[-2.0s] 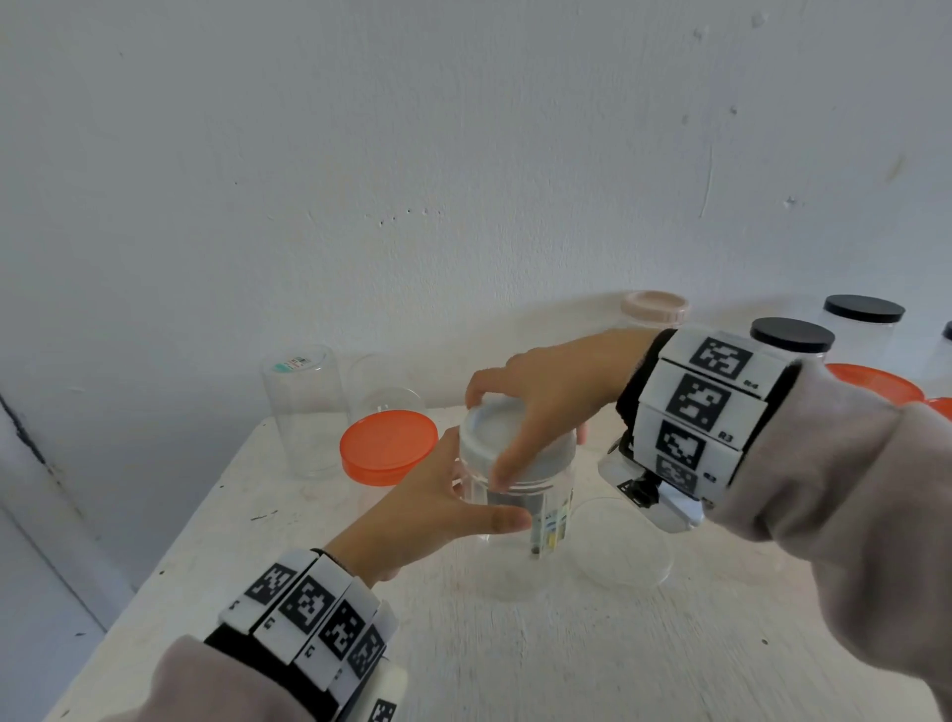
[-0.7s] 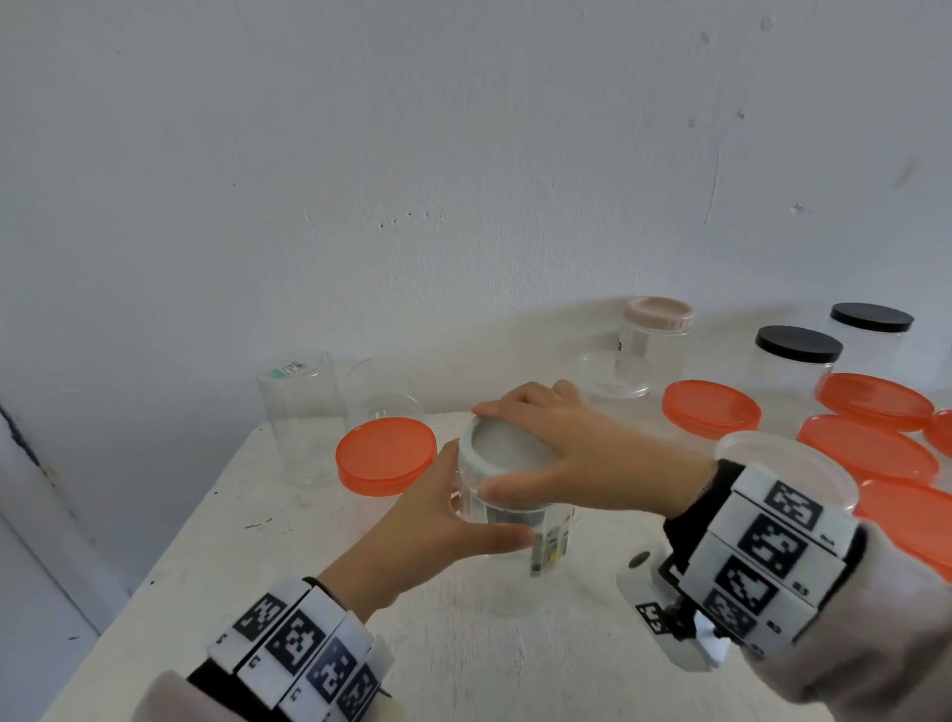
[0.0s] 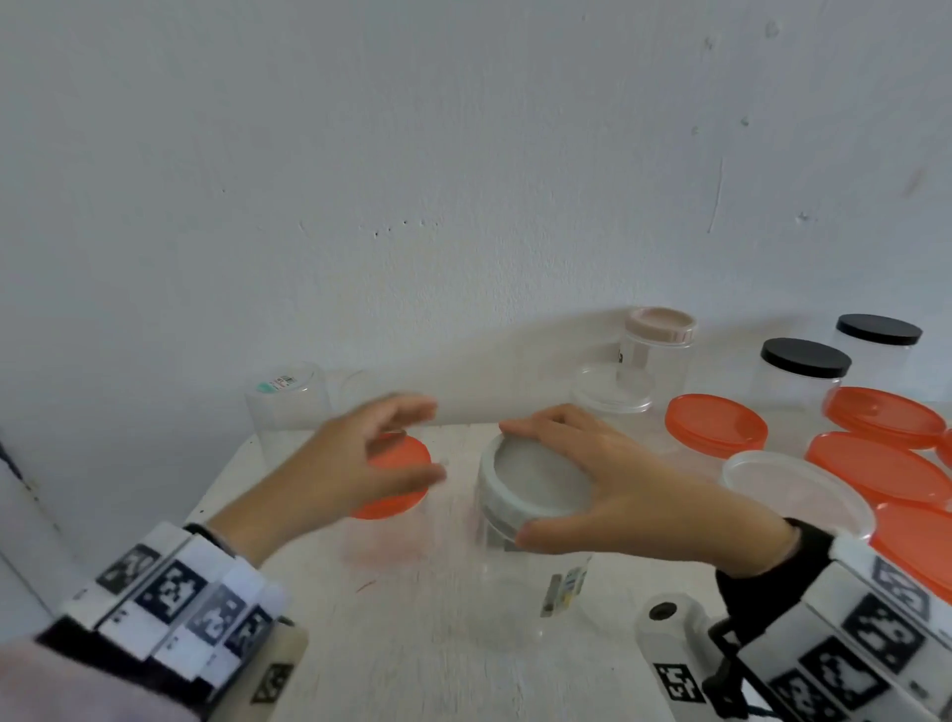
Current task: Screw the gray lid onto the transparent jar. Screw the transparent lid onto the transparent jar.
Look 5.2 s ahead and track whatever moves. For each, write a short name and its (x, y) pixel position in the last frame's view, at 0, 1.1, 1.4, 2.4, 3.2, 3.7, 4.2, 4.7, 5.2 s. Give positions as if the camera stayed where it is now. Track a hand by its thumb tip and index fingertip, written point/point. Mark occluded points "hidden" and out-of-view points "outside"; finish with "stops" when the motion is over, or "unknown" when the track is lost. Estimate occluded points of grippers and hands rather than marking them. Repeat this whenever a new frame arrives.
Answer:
gray lid: (537, 481) (517, 343) (519, 342) stops
transparent jar with colorful label: (535, 573) (521, 402) stops
transparent lid: (618, 581) (618, 581) (618, 581) (618, 581) (627, 563) (668, 564) (670, 517) (603, 497) (567, 505)
wide transparent jar: (372, 390) hidden hidden (397, 368) (492, 444) (523, 543) (553, 555) (559, 577) (560, 591)
left hand: (444, 472)/(438, 403) (420, 407)/(379, 374) (418, 408)/(394, 379) (423, 376)/(383, 328) (462, 470)/(468, 456) (527, 608)/(513, 521) (549, 637)/(509, 498) (572, 620)/(529, 492) (574, 613)/(537, 489)
right hand: (511, 530)/(491, 416) (487, 371)/(518, 328) (497, 360)/(521, 332) (527, 482)/(554, 425) (580, 604)/(586, 506) (608, 589)/(613, 502) (606, 512)/(627, 452) (557, 540)/(544, 426) (549, 565)/(498, 457)

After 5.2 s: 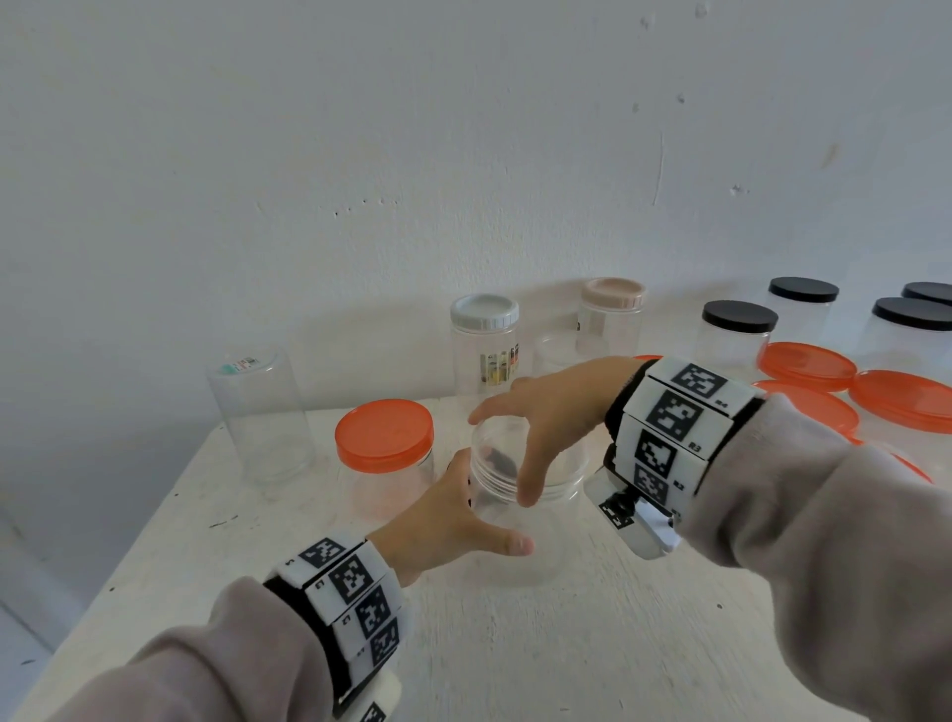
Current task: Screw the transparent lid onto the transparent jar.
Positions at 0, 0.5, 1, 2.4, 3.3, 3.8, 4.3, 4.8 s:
transparent lid: (528, 453) (526, 457) (526, 459) (520, 462) (518, 465) (518, 465) (543, 442) (594, 393)
wide transparent jar: (524, 524) (523, 526) (523, 528) (524, 528) (524, 528) (525, 528) (545, 496) (589, 444)
tall transparent jar: (262, 415) (262, 415) (262, 415) (262, 415) (262, 415) (262, 415) (262, 415) (264, 371)
left hand: (538, 546)/(502, 445) (539, 542)/(509, 445) (540, 543)/(514, 445) (540, 544)/(512, 444) (542, 548)/(515, 435) (542, 547)/(524, 431) (408, 379)/(413, 343) (302, 376)/(261, 335)
right hand: (513, 504)/(464, 416) (485, 504)/(477, 426) (506, 505)/(469, 425) (485, 507)/(479, 414) (486, 496)/(481, 418) (482, 491)/(486, 417) (504, 461)/(518, 394) (555, 398)/(584, 364)

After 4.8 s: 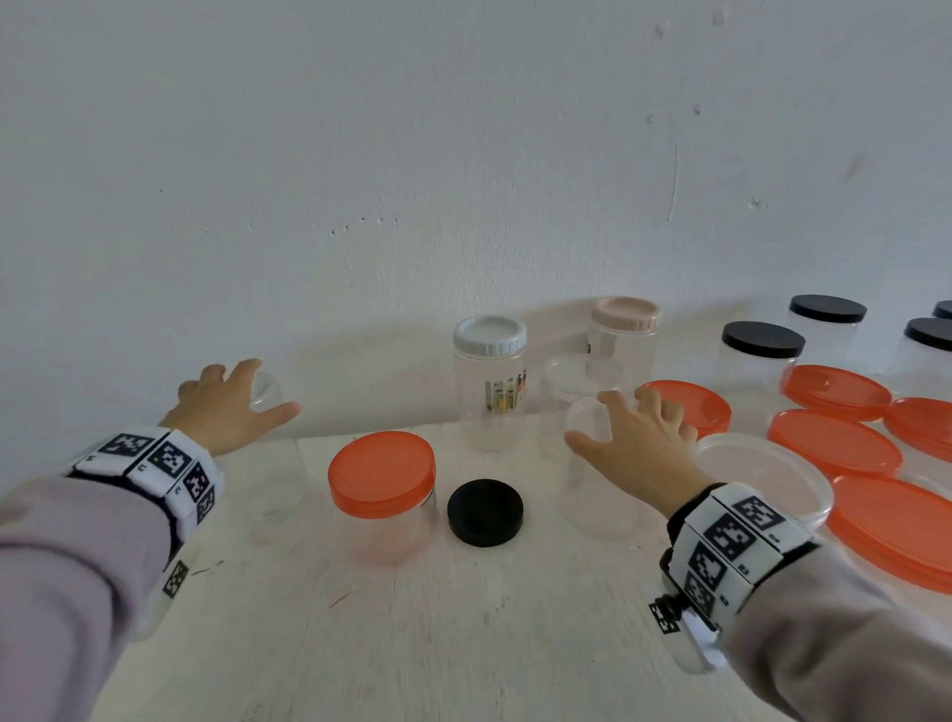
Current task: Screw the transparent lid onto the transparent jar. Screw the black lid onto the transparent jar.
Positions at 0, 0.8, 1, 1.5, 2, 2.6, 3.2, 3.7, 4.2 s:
wide transparent jar: (608, 491) (625, 512) stops
black lid: (485, 512) (476, 512) (486, 519) (584, 435) (631, 411) (596, 432) (550, 469) (541, 489) (540, 491)
tall transparent jar: (254, 402) (210, 380) (246, 363) (425, 417) (521, 531) (526, 539) (536, 567) (532, 581) (533, 583)
left hand: (295, 406)/(252, 362) (191, 355)/(113, 328) (221, 382)/(167, 355) (379, 489)/(414, 477) (535, 616)/(501, 548) (552, 631)/(500, 532) (579, 580)/(527, 457) (575, 575)/(518, 454) (570, 573)/(519, 452)
right hand: (568, 432)/(598, 393) (469, 551)/(474, 477) (476, 556)/(477, 467) (569, 452)/(558, 396) (601, 416)/(590, 369) (561, 460)/(549, 369) (544, 514)/(482, 412) (552, 531)/(470, 447) (578, 522)/(462, 470)

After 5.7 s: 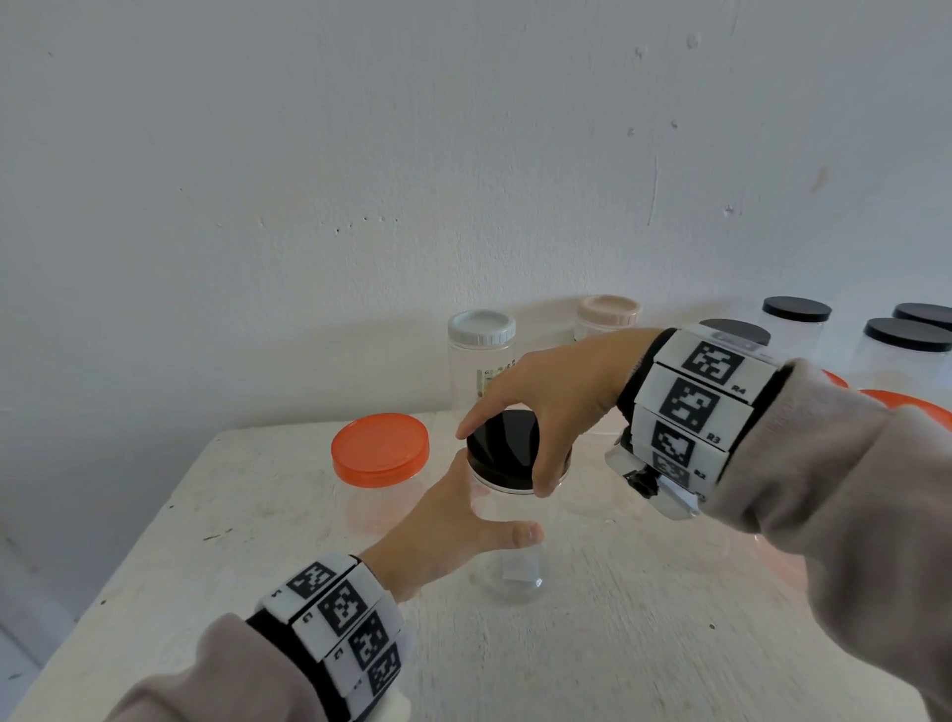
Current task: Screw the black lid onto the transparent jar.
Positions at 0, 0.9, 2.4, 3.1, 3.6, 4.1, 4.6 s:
right hand: (526, 497)/(451, 438) (503, 501)/(470, 432) (487, 497)/(485, 432) (523, 507)/(455, 440) (496, 502)/(477, 433) (467, 484)/(508, 438) (475, 492)/(493, 432)

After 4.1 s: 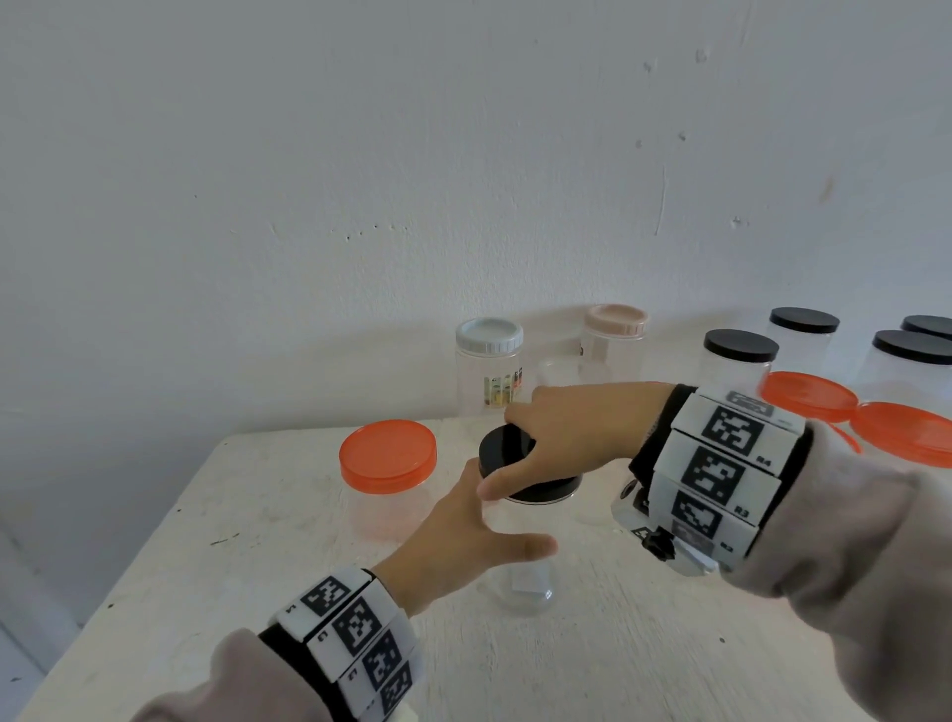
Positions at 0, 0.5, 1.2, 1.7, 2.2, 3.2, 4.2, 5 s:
tall transparent jar: (522, 546) (522, 545) (522, 546) (522, 547) (521, 546) (521, 546) (523, 549) (551, 545)
left hand: (557, 540)/(520, 447) (558, 539)/(516, 443) (556, 540)/(518, 451) (558, 539)/(518, 448) (559, 539)/(519, 445) (557, 540)/(517, 446) (559, 538)/(519, 446) (567, 559)/(534, 454)
right hand: (477, 492)/(517, 446) (485, 500)/(502, 440) (534, 513)/(469, 437) (526, 514)/(470, 436) (512, 513)/(481, 436) (507, 508)/(480, 432) (485, 490)/(484, 448) (524, 487)/(501, 422)

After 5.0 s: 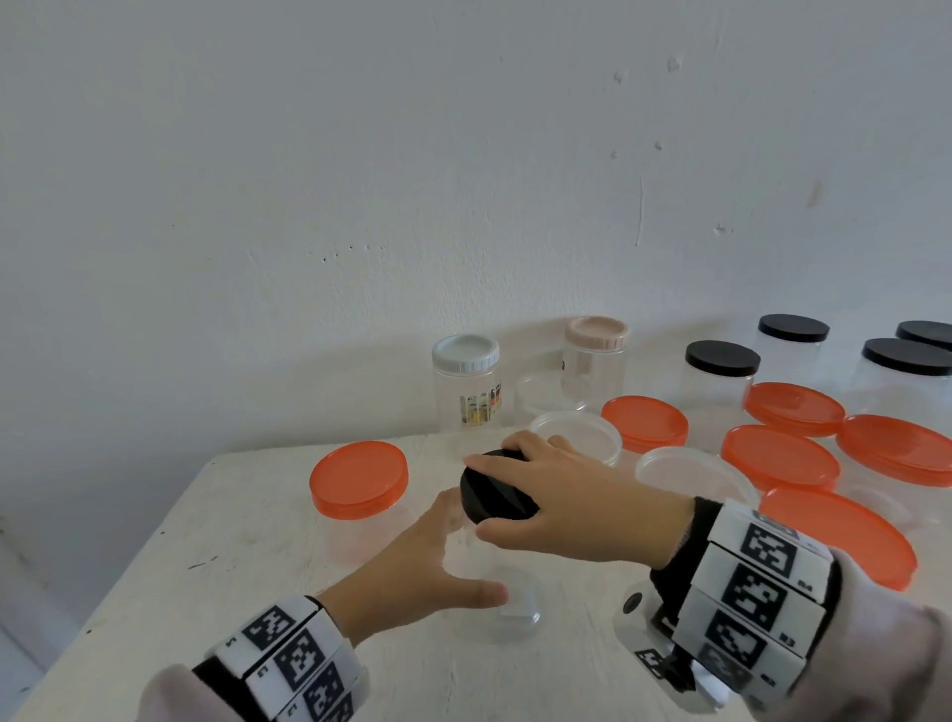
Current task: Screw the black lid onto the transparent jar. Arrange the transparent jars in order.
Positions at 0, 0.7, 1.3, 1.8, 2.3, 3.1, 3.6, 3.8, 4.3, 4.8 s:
gray lid: (466, 351) (466, 351) (468, 352) (443, 352) (313, 337) (274, 355) stops
transparent jar with colorful label: (470, 408) (470, 408) (471, 408) (441, 406) (319, 395) (275, 411) (273, 412) (272, 413) (276, 402) (276, 402)
black lid: (503, 490) (579, 482) stops
tall transparent jar: (503, 578) (567, 574) stops
transparent jar with pink lid: (593, 363) (593, 363) (594, 360) (600, 334) (441, 293) (354, 391) (342, 390) (340, 391) (344, 379) (344, 379)
left hand: (519, 592)/(494, 481) (473, 380)/(468, 332) (470, 374)/(450, 325) (454, 379)/(424, 344) (341, 358)/(291, 340) (306, 364)/(245, 356) (300, 377)/(251, 359) (302, 376)/(245, 359) (300, 355)/(274, 318) (468, 386)/(474, 350)
right hand: (475, 519)/(459, 450) (561, 388)/(541, 340) (569, 331)/(600, 302) (567, 330)/(587, 286) (402, 267)/(456, 257) (319, 361)/(354, 356) (309, 367)/(351, 358) (304, 363)/(349, 352) (349, 292)/(383, 259) (533, 357)/(535, 327)

